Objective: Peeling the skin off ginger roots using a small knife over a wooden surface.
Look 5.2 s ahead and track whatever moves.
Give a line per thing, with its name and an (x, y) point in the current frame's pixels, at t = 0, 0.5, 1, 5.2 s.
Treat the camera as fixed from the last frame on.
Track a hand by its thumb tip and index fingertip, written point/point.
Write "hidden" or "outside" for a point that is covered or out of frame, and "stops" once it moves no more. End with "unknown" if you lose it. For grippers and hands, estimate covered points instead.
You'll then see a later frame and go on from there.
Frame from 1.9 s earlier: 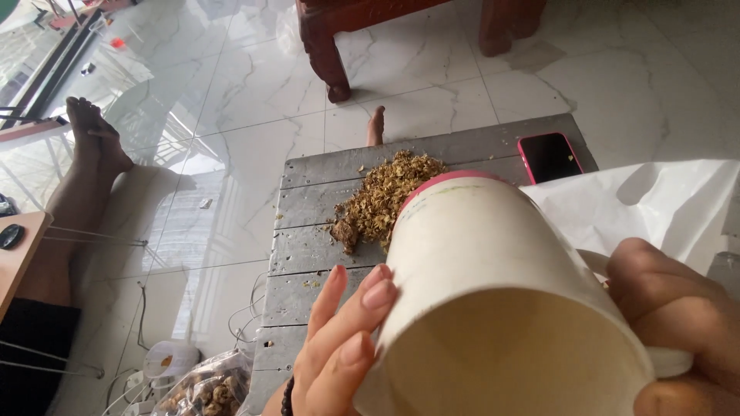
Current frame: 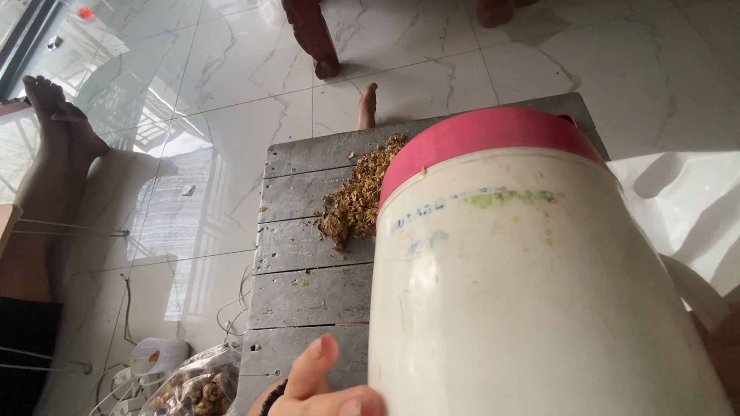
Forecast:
white plastic pitcher with pink base: (532, 283) (536, 287) (543, 293) (513, 307)

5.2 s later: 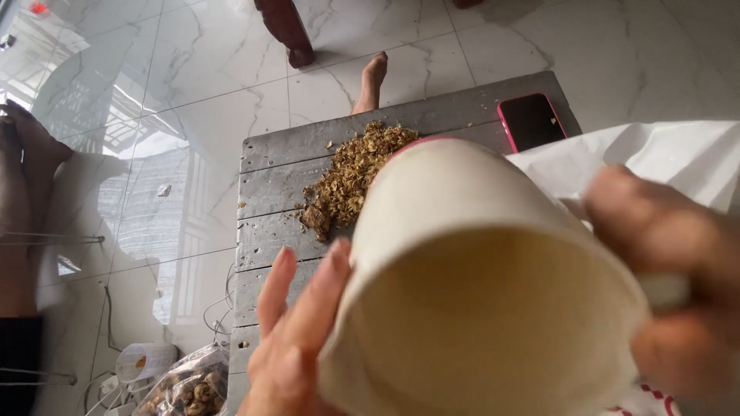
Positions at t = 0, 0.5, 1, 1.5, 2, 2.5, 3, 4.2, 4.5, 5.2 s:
white plastic pitcher with pink base: (474, 289) (719, 103) outside outside (730, 307) hidden hidden hidden hidden hidden
white plastic bag: (642, 168) (642, 168) outside (739, 188) (661, 233) stops
small knife with orange handle: hidden (409, 211) (409, 211) (409, 211) (409, 211) (386, 207) (391, 214) (357, 225) (335, 212) (401, 231)
peeled yellow ginger piece: hidden hidden hidden (401, 238) (401, 238) (401, 238) (408, 234) (400, 207) (409, 210) (408, 207)
left hand: (390, 318)/(342, 281) (498, 301)/(539, 237) (676, 153)/(717, 117) (707, 218)/(701, 223) outside (384, 252)/(373, 238) (369, 248)/(355, 227) (318, 251)/(324, 238) (312, 236)/(307, 235) (359, 260)/(356, 261)
right hand: (621, 277)/(616, 260) (657, 188)/(683, 168) outside outside outside (501, 235)/(510, 212) (401, 256)/(395, 218) (391, 219)/(388, 194) (397, 227)/(406, 193) (426, 193)/(397, 203)

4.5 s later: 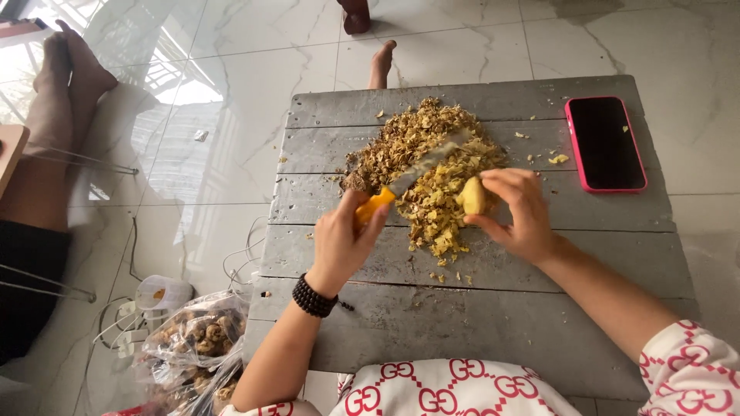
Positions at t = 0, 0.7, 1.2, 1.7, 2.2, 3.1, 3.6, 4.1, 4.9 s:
small knife with orange handle: (400, 186) (465, 216) (462, 217) (446, 205) (444, 214) (443, 205) (436, 194) (436, 188) (450, 195)
peeled yellow ginger piece: (475, 196) (473, 193) (474, 198) (466, 205) (464, 206) (481, 201) (560, 140) (508, 169) (456, 221)
left hand: (380, 206)/(372, 204) (424, 237)/(416, 238) (421, 238)/(413, 238) (414, 231)/(410, 232) (411, 227)/(410, 235) (409, 223)/(401, 228) (403, 216)/(391, 225) (400, 215)/(399, 220) (405, 222)/(414, 208)
right hand: (465, 211)/(484, 177) (503, 181)/(467, 187) (503, 187)/(465, 184) (492, 198)/(461, 191) (485, 204)/(462, 182) (486, 210)/(515, 155) (557, 157)/(601, 111) (512, 177)/(544, 130) (466, 229)/(471, 195)

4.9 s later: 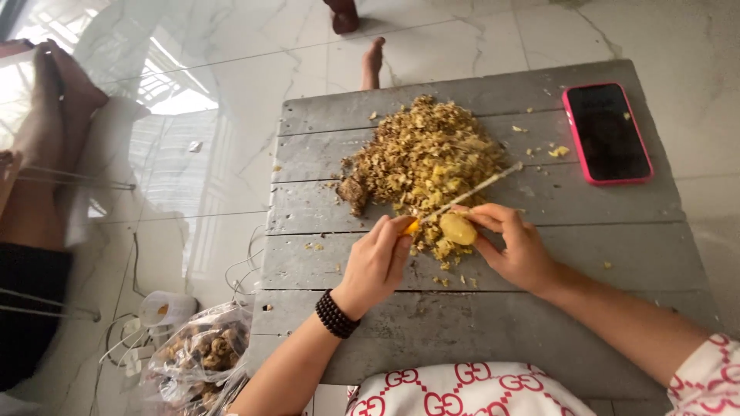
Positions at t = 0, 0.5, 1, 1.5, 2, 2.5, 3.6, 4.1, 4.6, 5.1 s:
small knife with orange handle: (451, 205) (449, 224) (417, 205) (433, 215) (455, 221) (441, 213) (463, 250) (460, 244) (468, 254) (464, 252)
peeled yellow ginger piece: (458, 229) (470, 208) (472, 208) (474, 208) (493, 195) (493, 205) (479, 235) (490, 245) (487, 246) (481, 243)
left hand: (406, 234)/(414, 219) (414, 239)/(411, 235) (391, 222)/(384, 229) (401, 226)/(393, 235) (416, 240)/(416, 242) (409, 237)/(412, 234) (433, 264)/(415, 264) (435, 264)/(414, 269) stops
right hand: (468, 237)/(472, 204) (483, 209)/(482, 209) (491, 215)/(479, 210) (487, 210)/(483, 210) (493, 206)/(510, 198) (489, 218)/(504, 196) (464, 259)/(462, 230) (454, 259)/(461, 241) stops

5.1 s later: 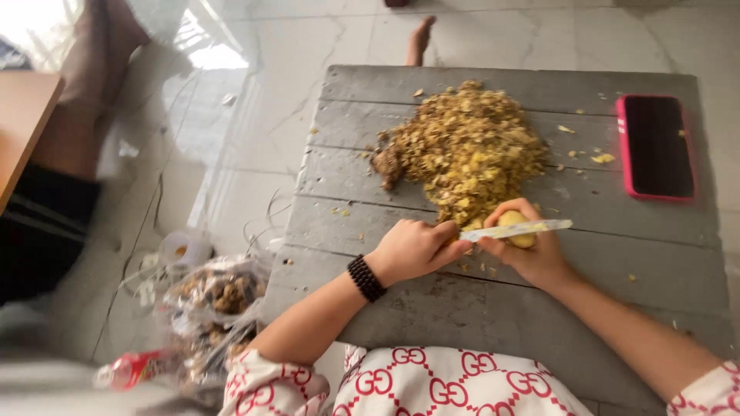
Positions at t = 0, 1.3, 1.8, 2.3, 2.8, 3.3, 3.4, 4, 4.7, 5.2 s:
small knife with orange handle: (499, 232) (497, 224) (497, 234) (497, 225) (497, 236) (494, 232) (495, 233) (489, 244) stops
peeled yellow ginger piece: (517, 228) (522, 232) (514, 240) (516, 233) (517, 230) (515, 228) (516, 229) (502, 236) stops
left hand: (465, 241)/(440, 244) (462, 240)/(443, 237) (462, 249)/(439, 245) (462, 244)/(440, 238) (462, 249)/(442, 240) (458, 246)/(439, 240) (458, 247)/(439, 240) (453, 255)/(429, 251) stops
right hand: (480, 242)/(493, 222) (490, 232)/(499, 222) (479, 242)/(492, 229) (476, 236)/(493, 226) (485, 248)/(496, 225) (481, 242)/(495, 221) (480, 242)/(493, 225) (466, 251)/(479, 233) (464, 256)/(474, 231) (463, 254)/(474, 229)

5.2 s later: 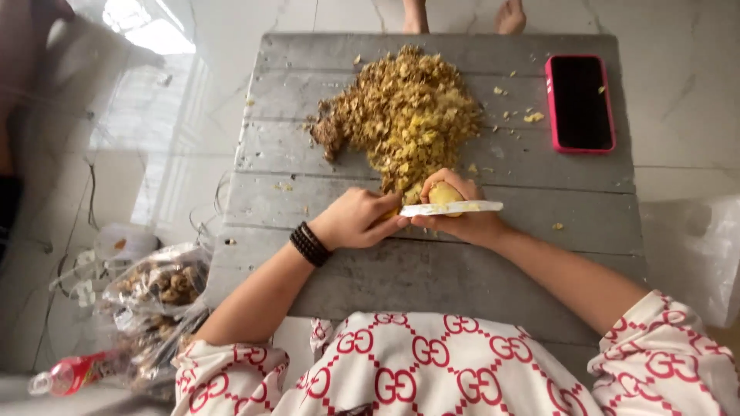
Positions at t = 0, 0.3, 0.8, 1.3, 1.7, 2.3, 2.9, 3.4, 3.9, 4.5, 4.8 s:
small knife with orange handle: (437, 209) (442, 199) (446, 201) (439, 189) (445, 198) (445, 192) (441, 191) (436, 196) (438, 200) (439, 189) (442, 204)
peeled yellow ginger piece: (446, 199) (453, 197) (456, 198) (457, 198) (457, 196) (460, 193) (461, 190) (456, 191) (455, 191) (457, 192) (450, 195)
left hand: (406, 222)/(387, 218) (411, 212)/(393, 210) (412, 217)/(394, 216) (412, 211)/(392, 210) (413, 218)/(395, 216) (413, 210)/(395, 209) (408, 206)/(390, 206) (403, 211)/(384, 210) stops
right hand: (414, 220)/(423, 194) (419, 208)/(431, 193) (422, 213)/(429, 195) (423, 206)/(432, 197) (423, 213)/(432, 196) (422, 208)/(435, 190) (425, 200)/(439, 186) (419, 209)/(432, 187) (418, 213)/(433, 187) (420, 203)/(433, 192) (418, 214)/(430, 194)

